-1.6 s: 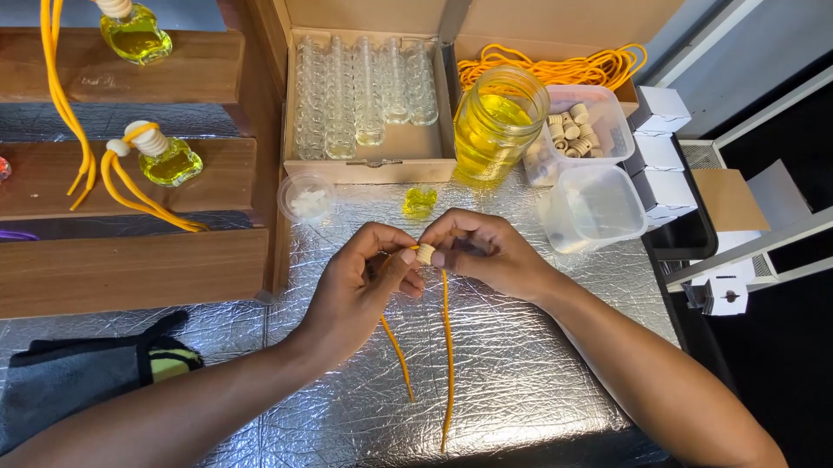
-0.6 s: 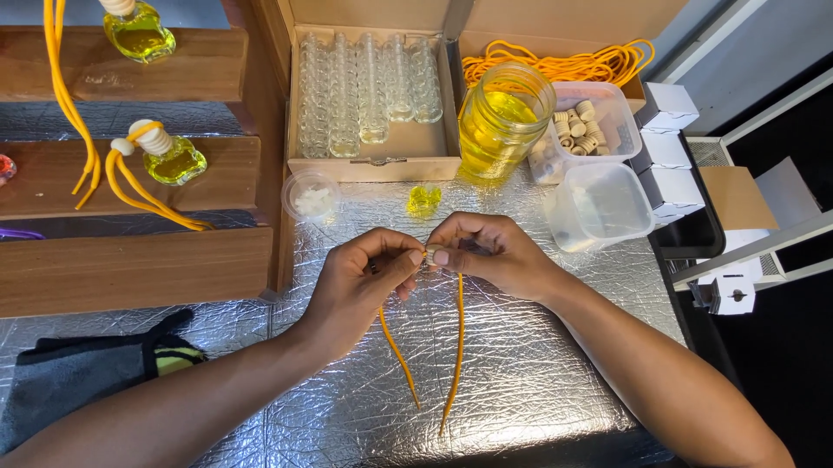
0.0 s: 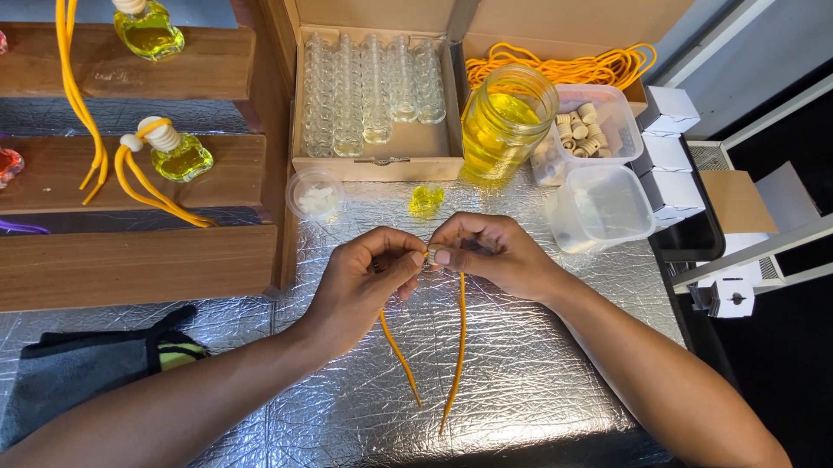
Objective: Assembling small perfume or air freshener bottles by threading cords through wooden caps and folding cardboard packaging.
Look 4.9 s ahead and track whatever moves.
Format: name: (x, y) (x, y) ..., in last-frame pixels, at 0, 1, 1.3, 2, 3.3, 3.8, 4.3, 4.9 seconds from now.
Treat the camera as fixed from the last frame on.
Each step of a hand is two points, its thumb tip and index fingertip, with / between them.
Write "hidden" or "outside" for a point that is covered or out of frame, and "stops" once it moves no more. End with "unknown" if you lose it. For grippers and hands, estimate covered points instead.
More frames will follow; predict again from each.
wooden bottle cap: (433, 256) (436, 251) (432, 249) (426, 247) (437, 248) (442, 235) (462, 193) (462, 193)
orange cord: (462, 292) (459, 289) (456, 289) (457, 289) (455, 286) (435, 290) (458, 289) (460, 289)
left hand: (418, 264)/(426, 258) (418, 267)/(429, 255) (424, 264)/(425, 253) (425, 259)/(430, 246) (412, 238)/(434, 234) (435, 270)/(473, 278) (463, 365)/(458, 363) (454, 376)/(461, 350)
right hand: (435, 258)/(429, 255) (438, 253)/(430, 252) (432, 258)/(420, 252) (431, 260)/(428, 248) (439, 251)/(428, 237) (451, 236)/(431, 228) (470, 189)/(460, 189) (467, 189)/(457, 188)

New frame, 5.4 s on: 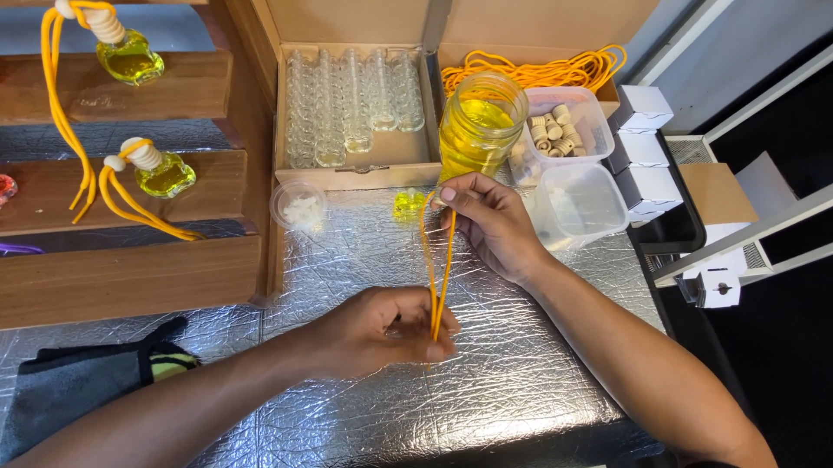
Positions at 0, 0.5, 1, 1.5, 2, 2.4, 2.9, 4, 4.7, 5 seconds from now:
wooden bottle cap: (439, 198) (437, 197) (433, 190) (425, 225) (430, 228) (423, 229) (422, 224) (418, 228) (417, 230) (411, 230)
orange cord: (441, 279) (420, 275) (421, 268) (426, 290) (433, 287) (429, 287) stops
small glass bottle of yellow liquid: (409, 205) (409, 205) (416, 211) (420, 248) (425, 253) (417, 251) (414, 247) (413, 254) stops
left hand: (441, 356)/(452, 335) (380, 265)/(410, 250) (391, 258)/(430, 233) (408, 267)/(405, 236) (413, 273)/(415, 248) (414, 261)/(413, 243) (398, 236)/(408, 239) (400, 246)/(419, 245) (403, 250)/(418, 242) (396, 247)/(414, 246)
right hand: (444, 194)/(440, 190) (441, 197)/(438, 187) (435, 195)/(434, 173) (430, 230)/(421, 208) (435, 233)/(428, 210) (428, 239)/(423, 212) (426, 233)/(424, 207) (416, 233)/(414, 214) (416, 238)/(415, 217) (414, 236)/(407, 220)

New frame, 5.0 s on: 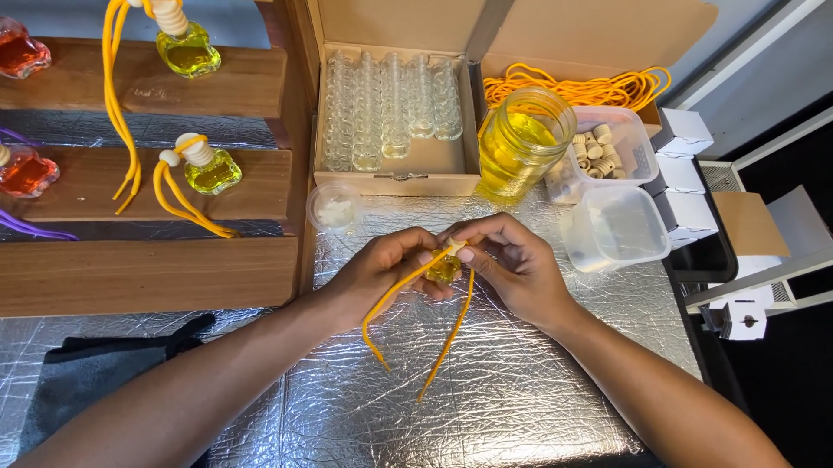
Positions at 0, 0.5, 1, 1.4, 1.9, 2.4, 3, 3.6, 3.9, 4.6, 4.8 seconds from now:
left hand: (433, 261)/(450, 260) (433, 254)/(452, 255) (433, 259)/(454, 261) (434, 259)/(455, 259) (428, 254)/(452, 256) (430, 261)/(455, 265) (449, 270)/(448, 247) (441, 265)/(446, 253) (442, 270)/(446, 258) (439, 265)/(440, 262) (447, 272)/(449, 245)
right hand: (456, 252)/(450, 236) (461, 252)/(457, 236) (459, 256)/(453, 240) (457, 260)/(461, 239) (459, 253)/(461, 234) (456, 251)/(457, 232) (458, 256)/(462, 235) (455, 253)/(456, 235) (459, 256)/(460, 237) (452, 263)/(466, 246) (455, 262)/(469, 246)

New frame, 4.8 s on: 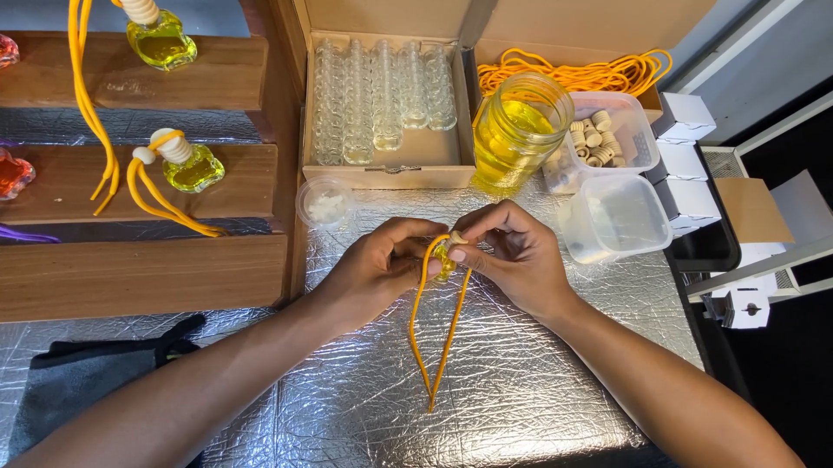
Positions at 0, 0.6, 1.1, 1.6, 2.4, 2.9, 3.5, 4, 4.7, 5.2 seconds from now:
left hand: (440, 266)/(442, 238) (432, 261)/(425, 261) (447, 282)/(436, 244) (434, 255)/(444, 247) (452, 289)/(444, 259) (427, 253)/(439, 252) (448, 269)/(464, 256) (437, 268)/(460, 247) (430, 260)/(452, 266) (431, 265)/(459, 273)
right hand: (448, 256)/(463, 239) (446, 257)/(458, 241) (446, 256)/(458, 240) (453, 250)/(466, 237) (450, 254)/(465, 239) (450, 254)/(465, 240) (453, 250)/(463, 234) (455, 243)/(440, 220) (457, 246)/(436, 234) (463, 247)/(440, 237)

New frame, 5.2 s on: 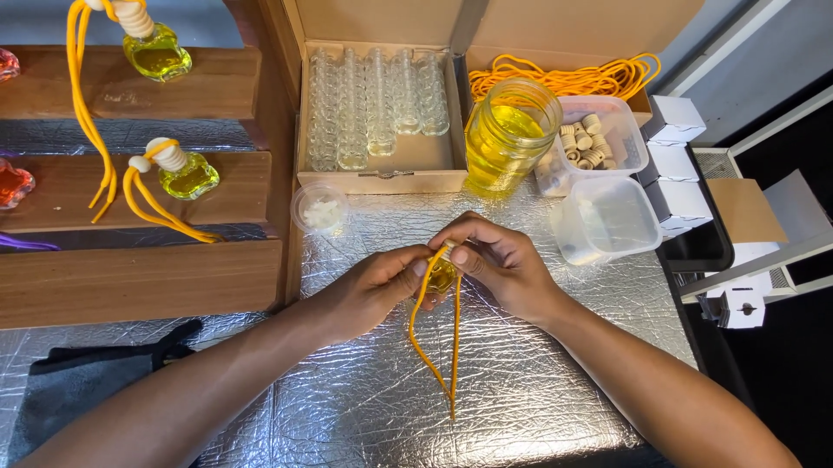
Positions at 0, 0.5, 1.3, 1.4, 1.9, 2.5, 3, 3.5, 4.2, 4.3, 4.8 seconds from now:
wooden bottle cap: (449, 250) (449, 251) (451, 258) (451, 259) (448, 261) (440, 286) (439, 298) (442, 265) (442, 240) stops
orange cord: (458, 309) (460, 310) (467, 315) (468, 316) (470, 317) (470, 338) (468, 345) (470, 324) (468, 320) (417, 282) (399, 279)
small glass bottle of yellow liquid: (440, 276) (440, 277) (442, 279) (443, 280) (443, 280) (437, 281) (436, 291) (438, 279) (436, 256) stops
left hand: (422, 267)/(451, 275) (431, 273)/(446, 281) (437, 284)/(443, 286) (437, 285)/(444, 286) (440, 289)/(447, 284) (432, 299)/(440, 282) (420, 303)/(433, 285) (429, 292)/(437, 244) (418, 347)/(448, 357) (435, 382)/(458, 382) (418, 337)/(453, 346)
right hand: (452, 248)/(430, 240) (451, 251)/(435, 246) (447, 260)/(442, 261) (447, 261)/(442, 262) (444, 262)/(445, 261) (429, 300)/(429, 279) (427, 309)/(427, 288) (433, 277)/(426, 255) (465, 249)/(456, 241) (459, 271)/(449, 271) (444, 280)/(434, 278)

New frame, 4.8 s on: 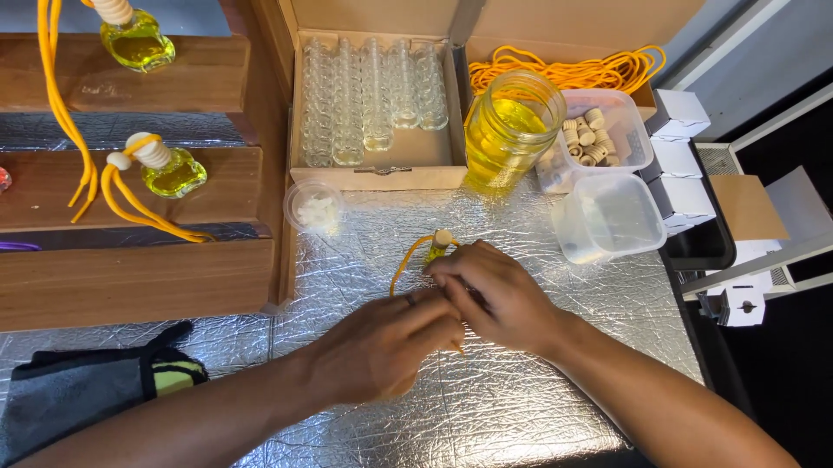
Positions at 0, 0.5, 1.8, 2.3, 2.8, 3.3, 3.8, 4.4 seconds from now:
orange cord: (396, 279) (439, 290) (423, 274) (434, 292) (435, 286) (439, 281) stops
left hand: (416, 339)/(452, 350) (420, 285)/(433, 285) (423, 271)/(431, 271) (435, 289)/(443, 289) stops
right hand: (443, 281)/(432, 278) (427, 300)/(425, 292) (436, 294)/(440, 295) (445, 280)/(447, 279) (444, 277)/(443, 264) (444, 276)/(440, 271) (449, 269)/(450, 274) (459, 263)/(452, 271)

